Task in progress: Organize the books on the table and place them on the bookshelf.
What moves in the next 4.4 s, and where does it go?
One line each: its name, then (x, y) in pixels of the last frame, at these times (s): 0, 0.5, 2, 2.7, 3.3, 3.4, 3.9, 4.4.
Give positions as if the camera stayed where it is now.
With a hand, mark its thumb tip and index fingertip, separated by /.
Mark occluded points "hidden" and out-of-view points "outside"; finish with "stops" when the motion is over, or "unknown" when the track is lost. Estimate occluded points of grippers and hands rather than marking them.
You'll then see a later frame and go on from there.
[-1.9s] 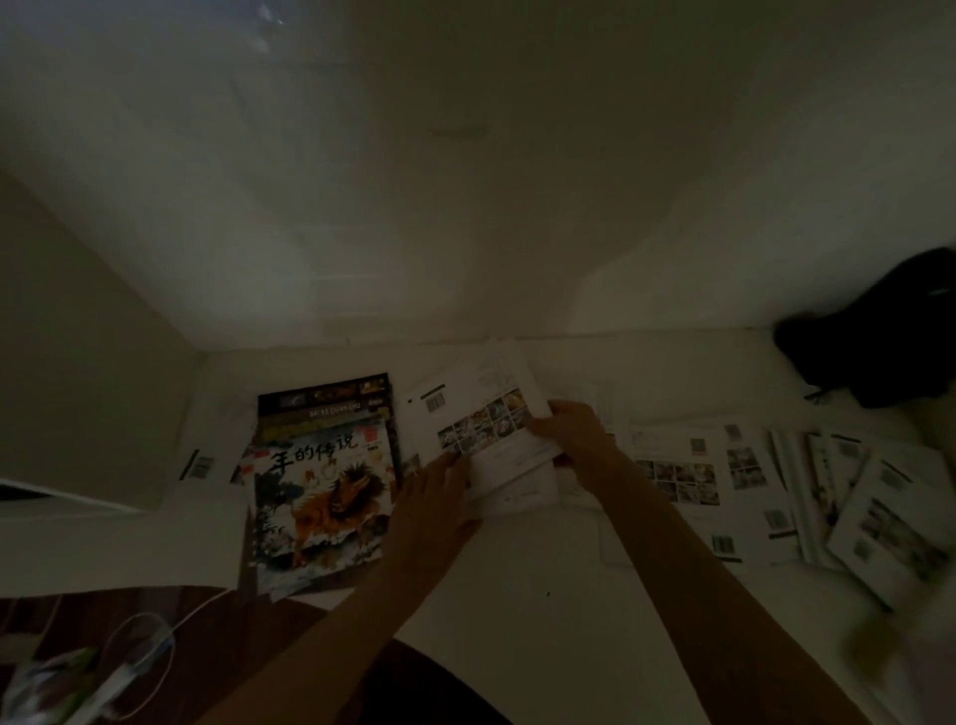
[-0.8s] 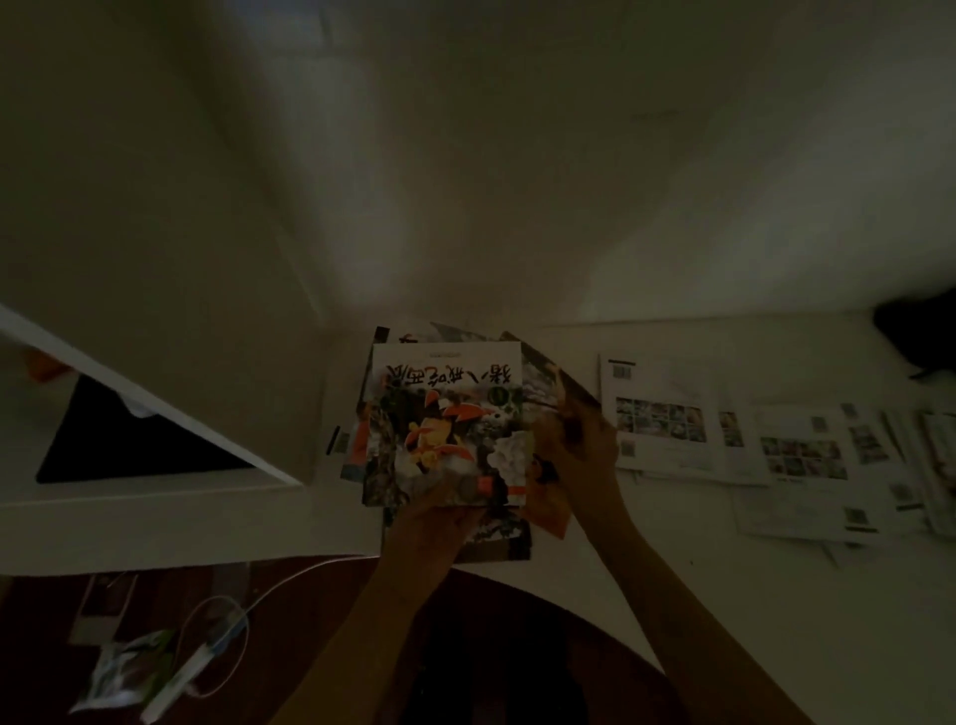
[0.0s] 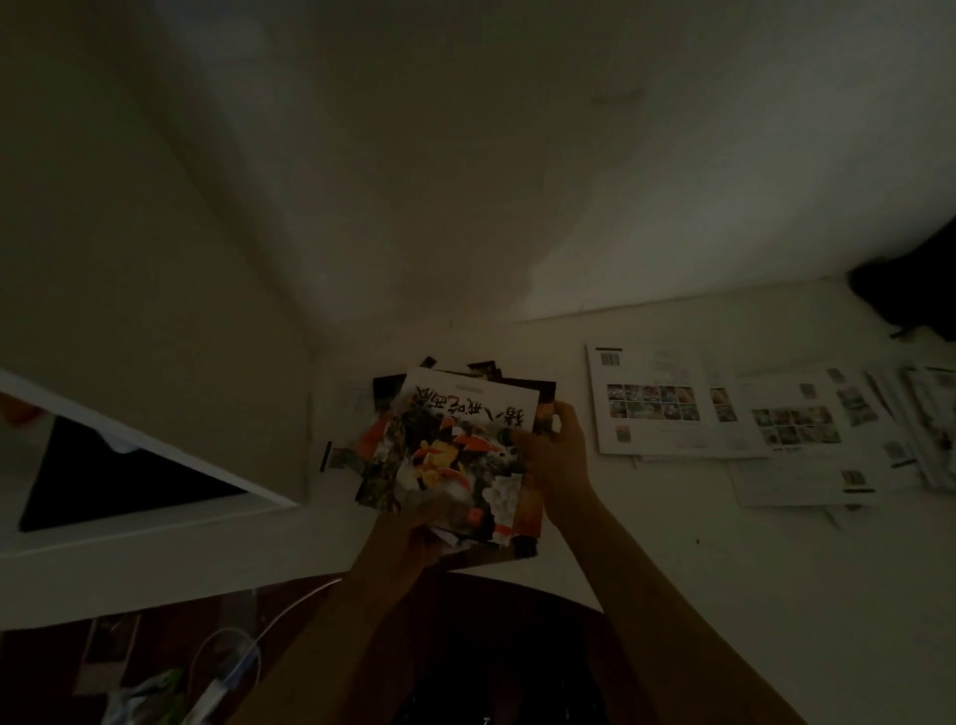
bunch of thin picture books with orange figure cover: (456, 456) (481, 442) (434, 428) (495, 434) (626, 397) (582, 426) (580, 451) (523, 429)
stack of large books with dark encyclopedia: (478, 550) (478, 550) (478, 550) (478, 550) (478, 550) (478, 550) (478, 550) (426, 473)
left hand: (455, 518)/(464, 491) (417, 482)/(419, 476) (293, 423)/(286, 402) (427, 428)/(425, 406) (458, 403)/(463, 397) (480, 394)/(484, 396) (529, 408)/(519, 386) (388, 462)/(348, 478)
right hand: (510, 434)/(528, 414) (589, 433)/(609, 423) (492, 483)/(486, 486) (556, 449)/(560, 439) (662, 429)/(665, 417) (633, 449)/(635, 440) (620, 403)/(606, 390) (573, 405)/(584, 399)

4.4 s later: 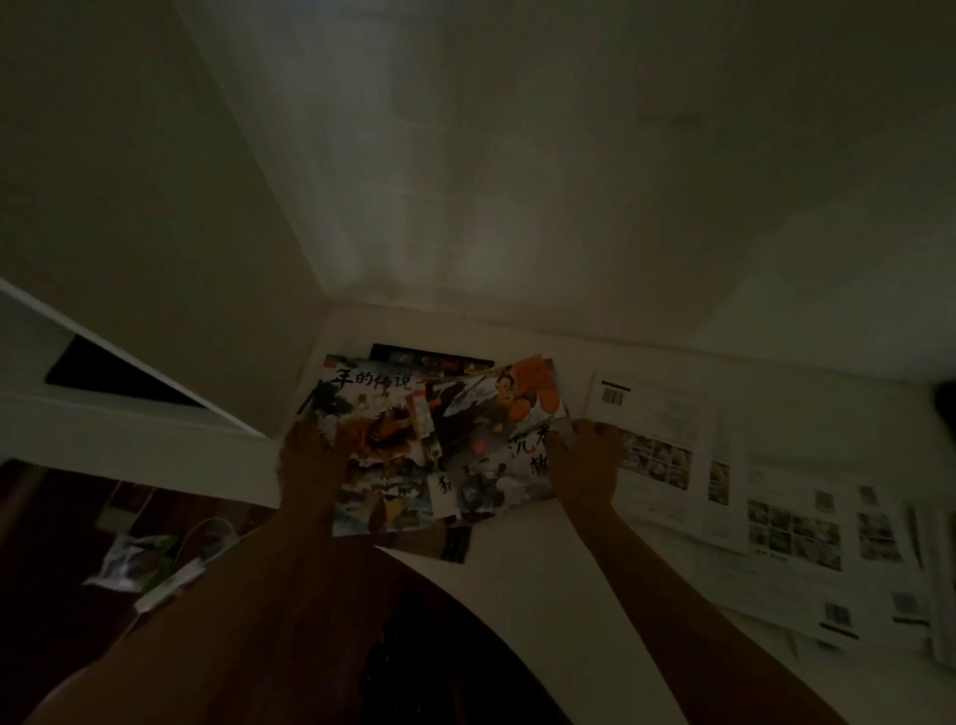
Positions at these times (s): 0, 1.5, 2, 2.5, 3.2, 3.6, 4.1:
bunch of thin picture books with orange figure cover: (497, 438) (442, 429) (437, 436) hidden hidden hidden hidden
stack of large books with dark encyclopedia: (385, 448) (461, 356) (455, 334) hidden hidden hidden hidden
left hand: (358, 426)/(323, 428) (393, 435)/(397, 381) (377, 434)/(365, 358) unknown
right hand: (554, 431)/(570, 429) (481, 450)/(498, 420) (496, 466)/(515, 422) unknown

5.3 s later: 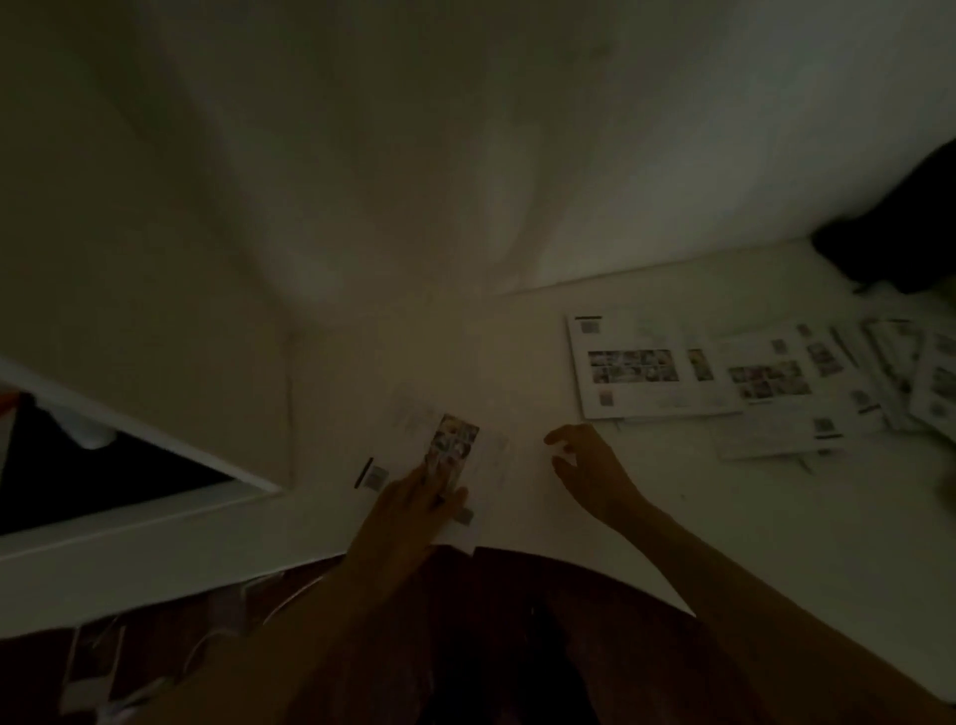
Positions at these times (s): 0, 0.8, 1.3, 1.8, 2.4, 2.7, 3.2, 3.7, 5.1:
Chang'e picture book with dark moon cover: (433, 466) (557, 410) (575, 429) (539, 409) (501, 398) (473, 403) (433, 403) (438, 381) hidden
picture books with purple-robed figure cover: (639, 366) (644, 368) (621, 367) (646, 370) (584, 396) (580, 406) (494, 369) (567, 401) (503, 426)
stack of picture books with elephant cover: (780, 389) (780, 389) (780, 389) (780, 389) (780, 389) (780, 389) (780, 389) (780, 389) (758, 389)
left hand: (431, 588)/(455, 493) (562, 362)/(543, 353) (570, 381)/(552, 378) (537, 358)/(525, 358) (538, 338)/(534, 334) (507, 373)/(499, 358) (460, 360)/(467, 348) (428, 311)/(431, 322) (784, 410)/(767, 383)
right hand: (556, 457)/(548, 440) (700, 369)/(743, 362) (663, 373)/(707, 369) (695, 366)/(707, 356) (563, 403)/(552, 394) (641, 430)/(632, 448) (587, 384)/(593, 399) (643, 383)/(633, 365) (852, 371)/(851, 346)

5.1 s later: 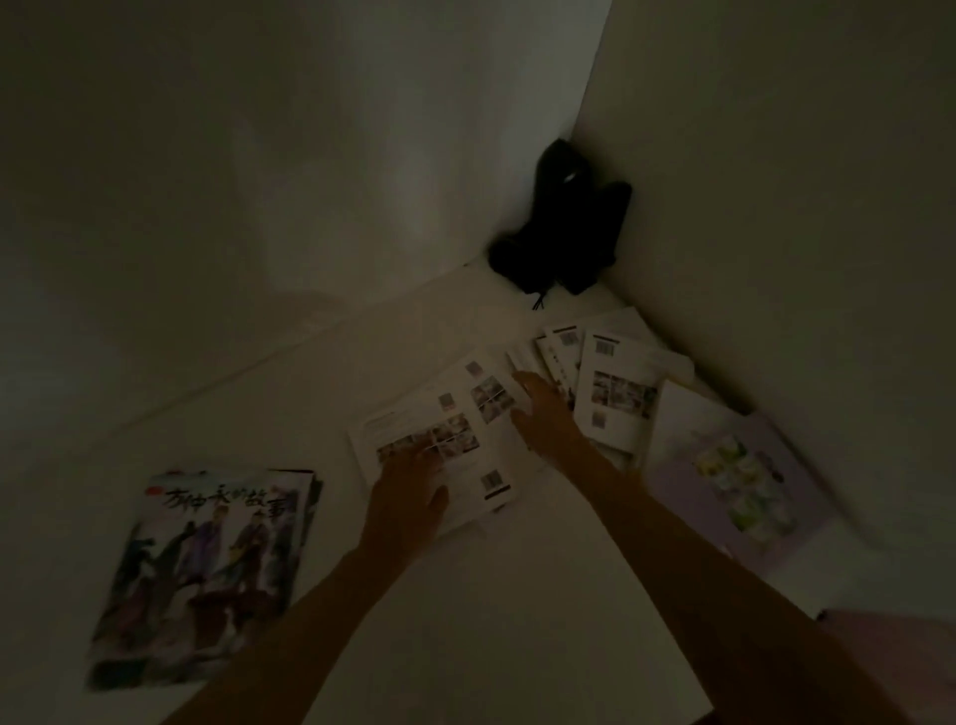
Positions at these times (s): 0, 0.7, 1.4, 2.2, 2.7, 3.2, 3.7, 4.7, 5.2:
stack of picture books with elephant cover: (441, 445) (423, 476) (423, 486) (420, 498) (430, 496) (328, 530) (284, 578) (335, 591) (303, 585)
left hand: (442, 478)/(434, 445) (424, 487)/(375, 456) (429, 500)/(359, 480) (424, 523)/(358, 499) (414, 545)/(375, 499) (299, 472)/(315, 505) (219, 589)/(209, 565) (174, 562)/(202, 564) (208, 598)/(207, 565)
right hand: (511, 406)/(514, 374) (490, 430)/(488, 394) (481, 415)/(493, 378) (462, 473)/(481, 465) (470, 484)/(472, 468) (335, 478)/(297, 528) (443, 461)/(429, 480) (416, 553)/(414, 539) (366, 562)/(372, 533)

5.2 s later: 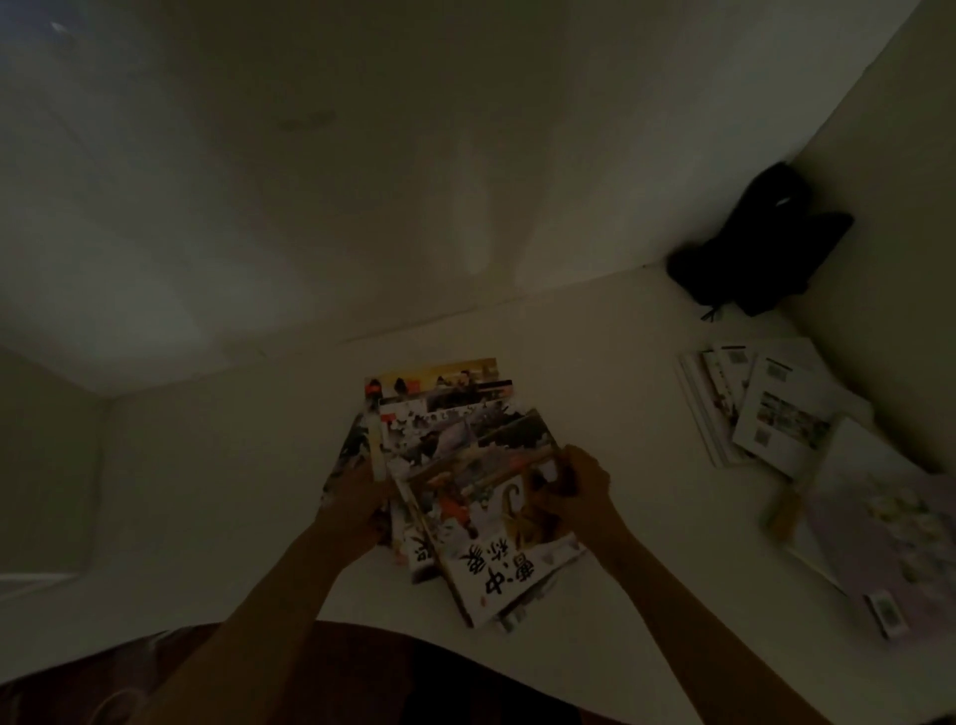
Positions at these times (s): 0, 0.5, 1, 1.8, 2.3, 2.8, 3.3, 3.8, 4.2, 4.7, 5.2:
stack of picture books with elephant cover: (471, 501) (478, 499) (506, 490) (469, 440) (416, 467) (399, 465) (400, 431) (408, 422) (406, 414) (400, 415) (401, 426)
left hand: (411, 483)/(418, 457) (384, 427)/(387, 441) (430, 420)/(411, 390) (435, 447)/(437, 444) (385, 483)/(353, 480) (379, 440)/(359, 443) (378, 436)/(377, 395) (385, 448)/(379, 405) (379, 434)/(367, 382) (381, 429)/(371, 377) (348, 377)/(363, 375)
right hand: (537, 495)/(547, 473) (549, 490)/(549, 465) (562, 450)/(538, 416) (571, 376)/(635, 351) (440, 472)/(464, 465) (420, 451)/(473, 437) (448, 430)/(471, 404) (461, 454)/(486, 408) (436, 432)/(494, 376) (472, 351)/(494, 344) (458, 398)/(458, 383)

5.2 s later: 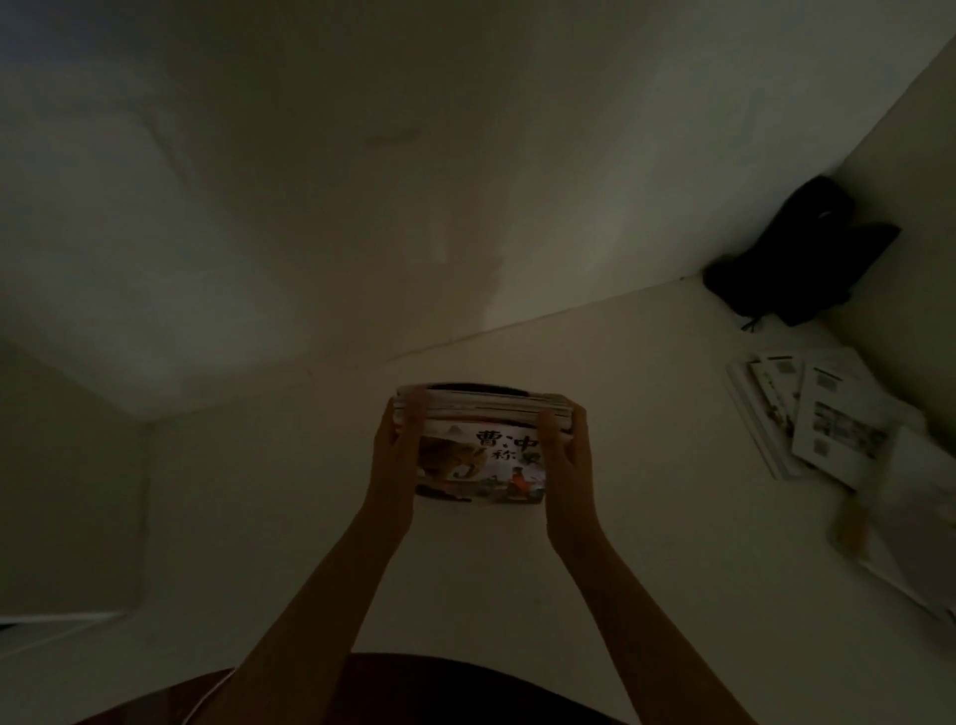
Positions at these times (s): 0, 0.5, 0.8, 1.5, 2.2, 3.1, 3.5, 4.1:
stack of picture books with elephant cover: (481, 445) (480, 463) (473, 512) hidden hidden hidden hidden hidden
large purple book: (919, 531) (919, 531) (919, 531) (919, 531) (919, 531) (919, 531) (919, 531) (927, 564)
white book with yellow spine: (878, 490) (878, 490) (878, 490) (878, 490) (878, 490) (878, 490) (878, 490) (882, 471)
left hand: (419, 395)/(433, 393) (468, 460)/(473, 434) (438, 467)/(419, 445) unknown
right hand: (539, 415)/(531, 400) (538, 422)/(531, 420) (506, 514)/(525, 459) unknown

